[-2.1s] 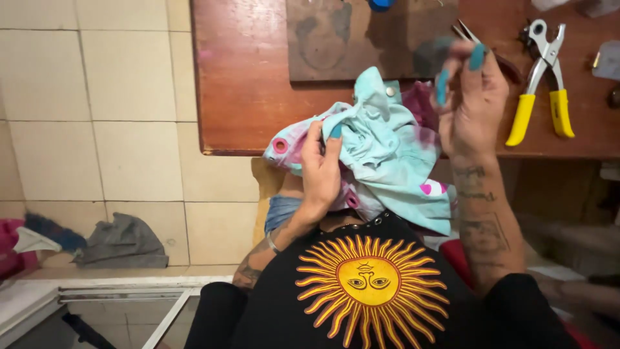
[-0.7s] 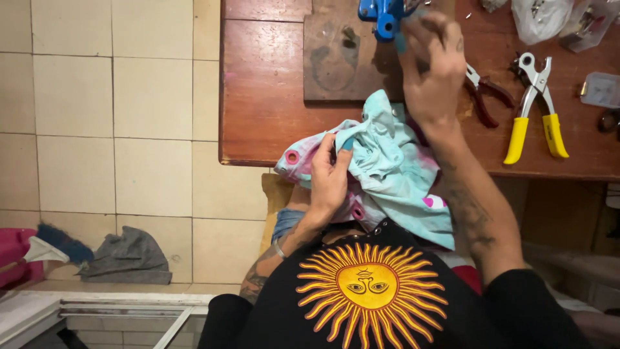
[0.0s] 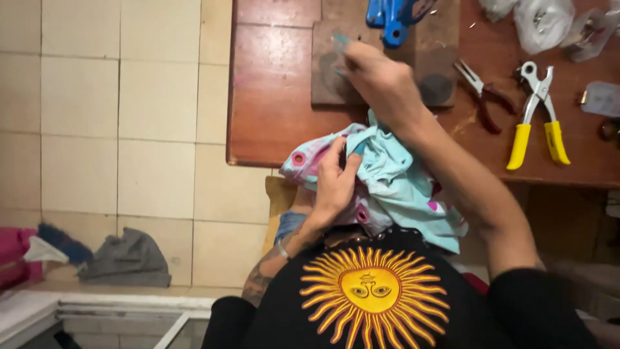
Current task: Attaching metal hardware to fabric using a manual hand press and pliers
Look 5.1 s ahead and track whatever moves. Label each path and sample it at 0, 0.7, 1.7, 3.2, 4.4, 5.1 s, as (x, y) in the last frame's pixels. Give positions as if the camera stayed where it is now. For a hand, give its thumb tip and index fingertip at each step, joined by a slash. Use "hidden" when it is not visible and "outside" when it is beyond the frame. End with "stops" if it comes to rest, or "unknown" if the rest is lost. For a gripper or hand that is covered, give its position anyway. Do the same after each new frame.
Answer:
light blue and pink denim garment: (380, 182) (384, 177) (384, 174) (388, 178) (425, 216) (394, 175)
small metal press die: (381, 40) (403, 38) hidden hidden hidden hidden
left hand: (358, 153)/(358, 153) (359, 152)/(361, 150) (358, 151)/(360, 148) (366, 148)/(356, 151) (445, 173)/(443, 158) (386, 107)/(382, 111)
right hand: (350, 64)/(346, 54) (404, 37)/(407, 29) (413, 32)/(423, 30) (424, 102)/(432, 91) (475, 167)/(472, 159) (469, 115)/(486, 107)

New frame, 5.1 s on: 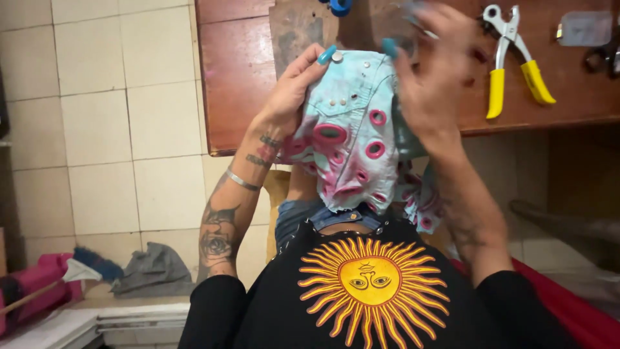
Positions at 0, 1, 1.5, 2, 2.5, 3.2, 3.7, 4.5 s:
light blue and pink denim garment: (351, 131) (377, 129) (376, 121) (373, 115) (361, 112) (357, 116) (346, 118) (345, 123)
left hand: (328, 63)/(325, 68) (356, 126)/(351, 96) (356, 112)/(339, 90) (345, 118)/(348, 105) (340, 128)/(349, 110) (333, 133)/(348, 117) (315, 140)/(329, 127) (317, 145)/(329, 128)
right hand: (394, 47)/(407, 34) (373, 129)/(369, 141) (367, 122)/(368, 116) (364, 114)/(363, 116) (357, 132)/(360, 127) (364, 152)/(366, 150) (360, 158)/(360, 141) (359, 159)/(352, 145)

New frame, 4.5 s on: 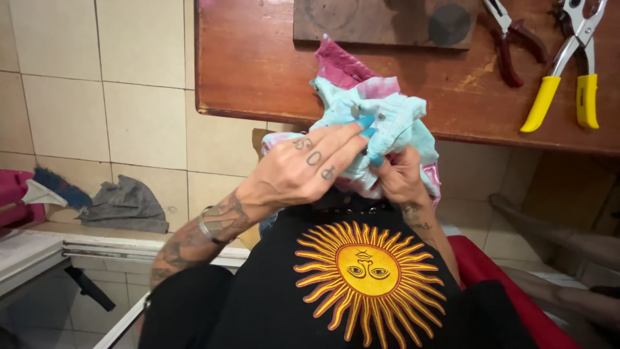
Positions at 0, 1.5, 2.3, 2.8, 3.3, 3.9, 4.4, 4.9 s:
light blue and pink denim garment: (376, 118) (364, 116) (371, 120) (376, 122) (373, 145) (385, 158) (389, 141) (399, 129)
left hand: (345, 156)/(364, 136) (347, 151)/(366, 141) (347, 164)/(369, 147) (354, 168)/(373, 149) (384, 109)/(405, 71) (373, 109)/(385, 96) (375, 132)/(364, 112) (352, 94)/(357, 90)
right hand: (376, 155)/(371, 137) (380, 140)/(373, 134) (377, 154)/(379, 146) (380, 164)/(377, 147) (388, 159)/(412, 139) (426, 150)/(427, 154) (446, 121)/(448, 117) (481, 97)/(500, 86)

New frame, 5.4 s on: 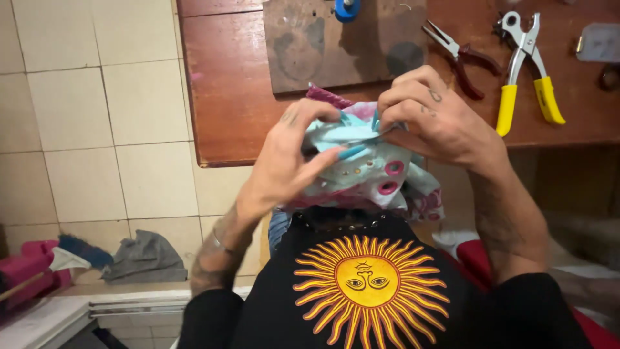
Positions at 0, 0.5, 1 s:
left hand: (344, 146)/(334, 120) (341, 153)/(339, 132) (333, 144)/(333, 139)
right hand: (378, 131)/(383, 120) (401, 128)/(394, 136) (467, 39)/(480, 21)

